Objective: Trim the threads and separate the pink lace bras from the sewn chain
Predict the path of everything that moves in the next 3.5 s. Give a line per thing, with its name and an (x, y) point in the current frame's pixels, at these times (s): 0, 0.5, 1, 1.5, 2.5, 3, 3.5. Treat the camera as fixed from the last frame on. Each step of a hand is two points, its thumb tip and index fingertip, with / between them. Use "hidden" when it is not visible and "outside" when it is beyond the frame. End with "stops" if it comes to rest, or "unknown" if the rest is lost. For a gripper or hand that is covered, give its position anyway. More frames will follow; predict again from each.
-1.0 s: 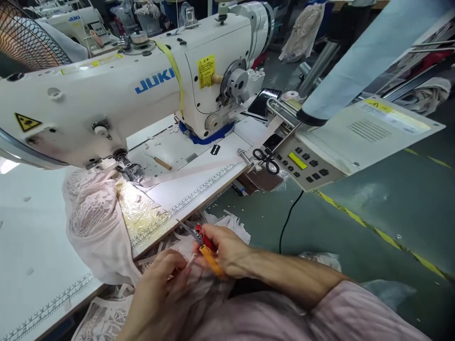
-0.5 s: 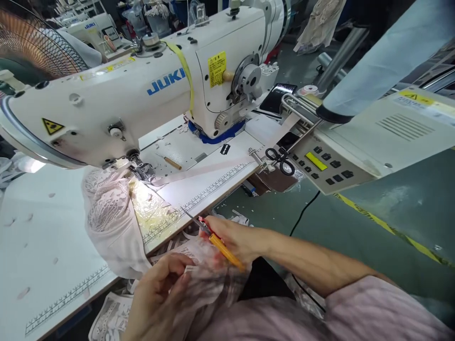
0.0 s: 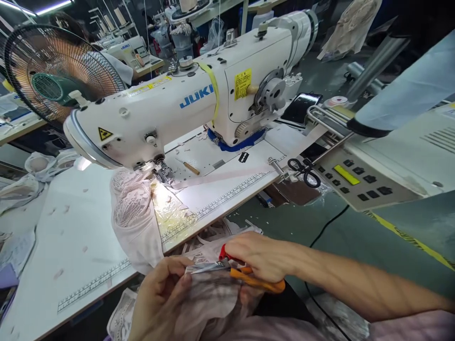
scissors with red and orange handles: (230, 266) (232, 265) (232, 264) (231, 259) (235, 248) (213, 290) (287, 225)
pink lace bra: (210, 289) (208, 291) (208, 290) (211, 290) (185, 327) outside (203, 286)
left hand: (191, 267)/(183, 285) (192, 263)/(184, 277) (195, 261)/(186, 273) (194, 262)/(185, 273) (130, 311)/(130, 301) unknown
right hand: (244, 272)/(243, 267) (236, 280)/(239, 268) (234, 282)/(237, 263) (233, 271)/(247, 263) (221, 269)/(235, 264) (195, 331)/(214, 309) (284, 240)/(300, 239)

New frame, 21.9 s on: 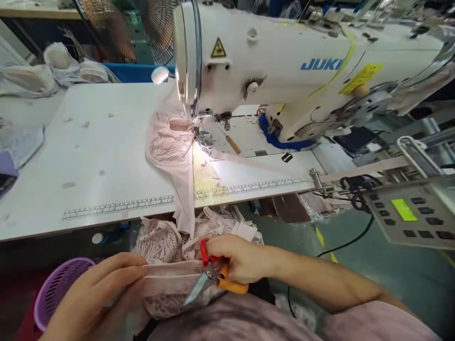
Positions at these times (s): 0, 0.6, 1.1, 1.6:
pink lace bra: hidden (174, 287) (178, 285) (192, 287)
right hand: (211, 285)/(208, 277) (213, 273)/(215, 265) unknown

